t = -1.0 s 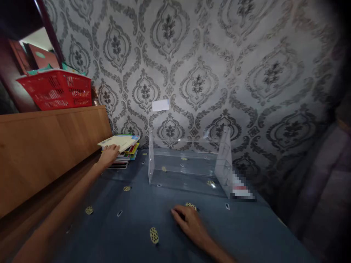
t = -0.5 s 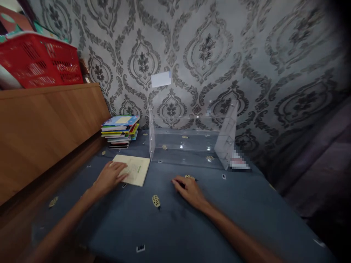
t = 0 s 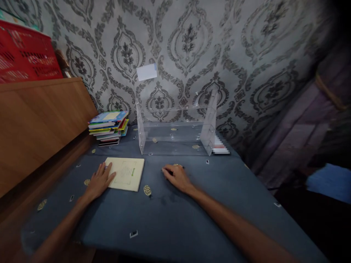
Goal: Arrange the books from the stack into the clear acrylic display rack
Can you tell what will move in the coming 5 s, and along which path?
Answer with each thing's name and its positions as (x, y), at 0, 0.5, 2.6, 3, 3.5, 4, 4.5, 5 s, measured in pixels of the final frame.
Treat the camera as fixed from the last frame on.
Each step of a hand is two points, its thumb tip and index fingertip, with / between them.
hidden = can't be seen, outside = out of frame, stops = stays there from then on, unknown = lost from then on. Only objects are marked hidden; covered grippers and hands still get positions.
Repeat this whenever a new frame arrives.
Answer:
cream book with green-banded illustrated cover: (124, 173) (158, 182) (159, 181) (157, 181) (159, 182) (163, 192) (168, 191) (168, 192)
left hand: (113, 173)/(110, 164) (152, 175)/(144, 171) (158, 169)/(159, 164) (157, 169)/(159, 163) (145, 171)/(143, 162) (153, 169)/(156, 162) (155, 168)/(157, 165) (153, 170)/(157, 165)
right hand: (163, 169)/(163, 175) (162, 175)/(161, 178) (136, 205)/(133, 208) (162, 191)/(156, 175) (173, 179)/(170, 167) (183, 196)/(183, 196) (182, 188)/(181, 194) (163, 174)/(160, 165)

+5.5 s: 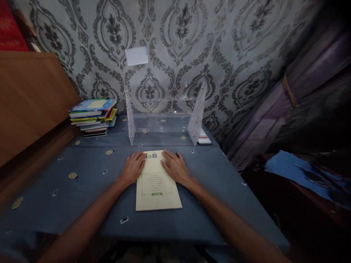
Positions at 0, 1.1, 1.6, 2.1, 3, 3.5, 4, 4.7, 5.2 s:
cream book with green-banded illustrated cover: (157, 179) (156, 178) (158, 171) (159, 167) (158, 167) (158, 167) (158, 168) (158, 170) (159, 193)
left hand: (143, 160)/(147, 155) (143, 161)/(146, 156) (147, 155)/(150, 150) (147, 152)/(150, 148) (139, 190)/(145, 178) (140, 196)/(144, 189) (142, 195)/(146, 190) (145, 205)/(150, 185) (143, 240)/(147, 213)
right hand: (163, 162)/(160, 153) (167, 210)/(163, 181) (169, 198)/(165, 175) (168, 193)/(165, 171) (168, 193)/(164, 171) (168, 192)/(165, 173) (169, 202)/(158, 194) (177, 206)/(168, 189) (185, 237)/(172, 224)

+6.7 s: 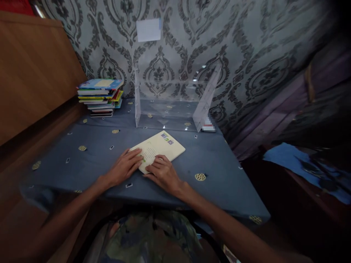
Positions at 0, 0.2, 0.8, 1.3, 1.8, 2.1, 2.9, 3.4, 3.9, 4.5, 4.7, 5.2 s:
cream book with green-banded illustrated cover: (157, 150) (156, 151) (155, 152) (156, 152) (154, 152) (155, 156) (154, 155) (156, 156) (156, 156) (152, 156) (152, 156) (155, 162)
left hand: (139, 163)/(144, 158) (138, 166)/(144, 162) (137, 165)/(143, 162) (140, 181)/(146, 176) (140, 174)/(143, 172) (125, 163)/(131, 162) (171, 175)/(171, 170) (169, 172)/(171, 170) (170, 177)/(171, 171) (164, 178)/(168, 168) (165, 182)/(168, 168) (156, 208)/(167, 177)
right hand: (142, 173)/(147, 172) (143, 176)/(146, 173) (145, 173)/(142, 173) (146, 177)/(149, 176) (168, 153)/(165, 156) (179, 146)/(174, 150) (176, 153)/(173, 157) (178, 155)/(176, 162) (176, 180)/(171, 178) (174, 159)/(171, 150) (175, 156)/(173, 149) (175, 169)/(176, 171)

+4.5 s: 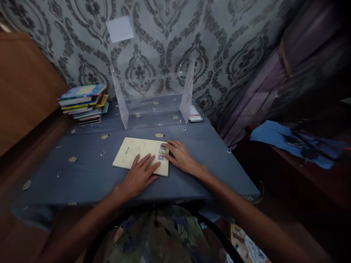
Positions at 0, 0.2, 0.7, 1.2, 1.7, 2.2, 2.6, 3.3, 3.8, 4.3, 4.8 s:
cream book with green-banded illustrated cover: (143, 156) (142, 156) (146, 160) (145, 169) (128, 143) (140, 142) (142, 141) stops
left hand: (156, 175)/(159, 164) (158, 178)/(159, 164) (152, 205)/(158, 174) (142, 198)/(154, 189) (94, 149)/(102, 145) (121, 152)/(120, 157) (140, 146)/(140, 146) (162, 148)/(159, 146) stops
right hand: (164, 154)/(161, 146) (164, 152)/(163, 145) (165, 165)/(167, 166) (167, 161)/(166, 164) (150, 143)/(149, 145) (153, 133)/(156, 136) (155, 133)/(158, 135) (167, 133)/(162, 129) (171, 136)/(165, 134) (170, 136)/(165, 135) (169, 141)/(164, 142)

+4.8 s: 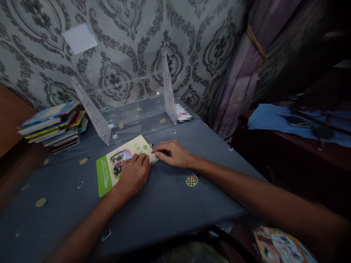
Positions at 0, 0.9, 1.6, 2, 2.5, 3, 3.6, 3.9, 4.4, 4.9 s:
left hand: (149, 162)/(147, 162) (136, 144)/(142, 138) (137, 145)/(144, 138) (137, 145)/(144, 139) (139, 146)/(145, 143) (139, 148)/(147, 144) (145, 158)/(155, 152) (147, 169)/(156, 160) (143, 179)/(151, 166) (120, 191)/(130, 177)
right hand: (156, 152)/(151, 155) (155, 153)/(159, 160) (150, 145)/(140, 144) (156, 145)/(141, 145) (158, 148)/(144, 149) (166, 157)/(151, 158) (165, 158)/(154, 162) (165, 159)/(153, 162) (162, 165)/(150, 166) (159, 167)/(149, 168)

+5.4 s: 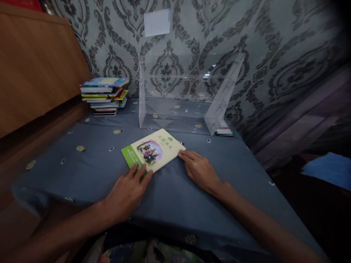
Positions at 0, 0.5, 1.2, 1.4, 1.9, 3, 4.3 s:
cream book with green-banded illustrated cover: (153, 151) (146, 151) (151, 152) (151, 152) (152, 152) (150, 151) (146, 152)
left hand: (135, 184)/(152, 171) (149, 182)/(161, 173) (158, 179)/(159, 172) (159, 179)/(160, 172) (157, 177)/(160, 172) (154, 189)/(162, 181) (152, 195)/(157, 179)
right hand: (186, 160)/(175, 155) (173, 142)/(162, 140) (173, 176)/(160, 177) (174, 175)/(160, 177) (174, 174)/(159, 176) (171, 177)/(159, 181) (164, 181)/(156, 169)

